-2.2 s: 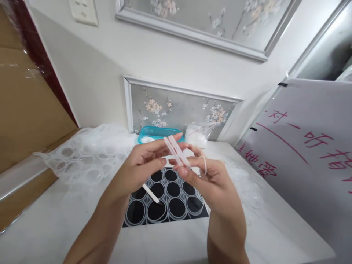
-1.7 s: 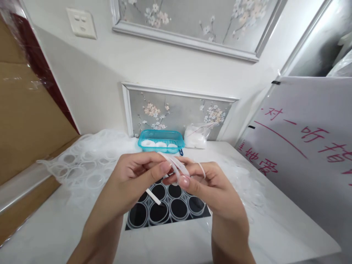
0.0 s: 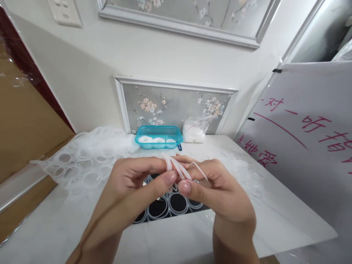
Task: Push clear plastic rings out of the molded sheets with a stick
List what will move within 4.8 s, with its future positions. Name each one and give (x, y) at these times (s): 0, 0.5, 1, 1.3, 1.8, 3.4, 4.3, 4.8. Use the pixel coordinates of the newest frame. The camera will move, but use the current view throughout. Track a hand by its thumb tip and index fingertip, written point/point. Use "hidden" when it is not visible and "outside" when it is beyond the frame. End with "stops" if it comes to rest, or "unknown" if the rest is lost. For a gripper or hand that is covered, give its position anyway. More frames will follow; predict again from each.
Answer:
bunch of clear plastic rings: (177, 167) (180, 167) (179, 168) (181, 165) (183, 166) (171, 183) (176, 188) (185, 153)
left hand: (178, 173)/(192, 177) (180, 168)/(191, 181) (168, 174)/(182, 173) (176, 171)/(185, 178) (194, 174)/(199, 169) (174, 203)/(192, 224) (188, 214)/(211, 220) (185, 169)/(192, 165)
right hand: (176, 187)/(186, 216) (173, 190)/(169, 190) (176, 187)/(175, 192) (173, 186)/(172, 195) (172, 194)/(178, 209) (157, 251)/(146, 180) unknown

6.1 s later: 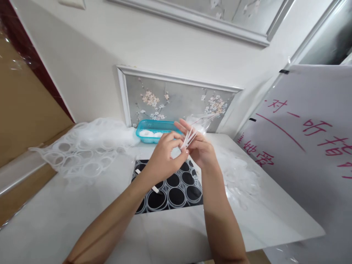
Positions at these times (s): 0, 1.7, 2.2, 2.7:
bunch of clear plastic rings: (189, 139) (168, 127) (169, 134) (170, 140)
left hand: (186, 150)/(184, 155) (123, 181)/(124, 188) (121, 181)/(119, 191) (124, 181)/(118, 192)
right hand: (188, 146)/(179, 124) (163, 125)/(164, 123) unknown

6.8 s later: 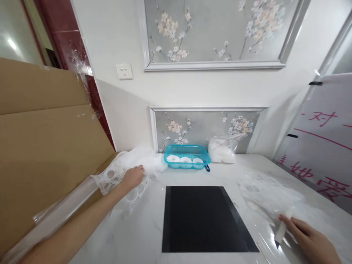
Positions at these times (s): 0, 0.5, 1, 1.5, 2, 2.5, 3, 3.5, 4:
white stick: (283, 226) (293, 231) (308, 240) (217, 189) (228, 146) outside (261, 146) (227, 193) hidden
clear molded ring sheet: (129, 178) (120, 136) (168, 173) (197, 218) (184, 163) (203, 187) (202, 195) (195, 197) (191, 193)
left hand: (145, 175)/(145, 174) (110, 101)/(111, 101) (162, 140)/(180, 137) (175, 172)/(202, 176) (136, 123)/(152, 127) (110, 127)/(139, 124) (156, 147)/(168, 147) (166, 203)/(173, 197) (166, 209)/(173, 200)

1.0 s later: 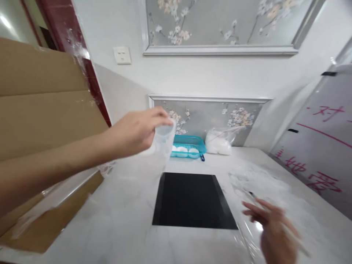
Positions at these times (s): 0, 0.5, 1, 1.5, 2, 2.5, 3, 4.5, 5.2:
white stick: (278, 221) (202, 175) (219, 136) (338, 152) (251, 138) (217, 181) hidden (215, 147) (182, 173)
clear molded ring sheet: (154, 158) (173, 193) (173, 149) (182, 166) (190, 180) (187, 185) (184, 181) (186, 194) (184, 194)
left hand: (151, 126)/(170, 125) (160, 157)/(186, 162) (126, 109)/(144, 114) (92, 110)/(126, 109) (150, 135)/(162, 136) (160, 187)/(166, 182) (159, 191)/(166, 185) (162, 191)/(165, 181) (162, 197)/(167, 189)
right hand: (264, 205)/(249, 206) (184, 177)/(192, 170) (210, 142)/(215, 144) (278, 141)/(319, 157) (237, 138)/(247, 144) (210, 179)/(210, 175) unknown

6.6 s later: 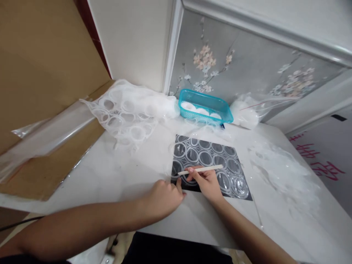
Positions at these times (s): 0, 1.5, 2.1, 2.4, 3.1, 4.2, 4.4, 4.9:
white stick: (201, 169) (207, 176) (202, 178) (200, 197) (220, 182) (222, 184) (222, 184) (250, 163)
left hand: (181, 192)/(179, 181) (179, 188)/(179, 193) (176, 189)/(176, 187) (173, 188)/(173, 186) (189, 196)/(190, 186) (192, 200)/(192, 189) stops
right hand: (189, 167)/(187, 179) (187, 177)/(185, 173) (183, 178)/(178, 176) (182, 182)/(174, 183) (203, 180)/(195, 176) (201, 182)/(193, 177) (201, 181)/(193, 176) (222, 156)/(213, 154)

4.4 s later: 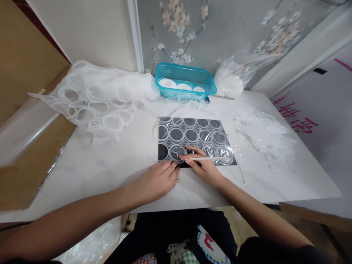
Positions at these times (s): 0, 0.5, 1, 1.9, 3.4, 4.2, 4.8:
white stick: (206, 158) (229, 134) (217, 150) (188, 123) (180, 127) (179, 134) (199, 135)
clear molded ring sheet: (191, 134) (191, 134) (191, 134) (178, 135) (189, 133) stops
left hand: (179, 179)/(178, 169) (179, 179)/(178, 168) (180, 159)/(181, 157) unknown
right hand: (186, 160)/(179, 157) (202, 133)/(194, 132) (196, 146)/(191, 145) (182, 121)/(186, 120) (162, 136)/(163, 139) (162, 140)/(160, 143) (180, 137)/(177, 139)

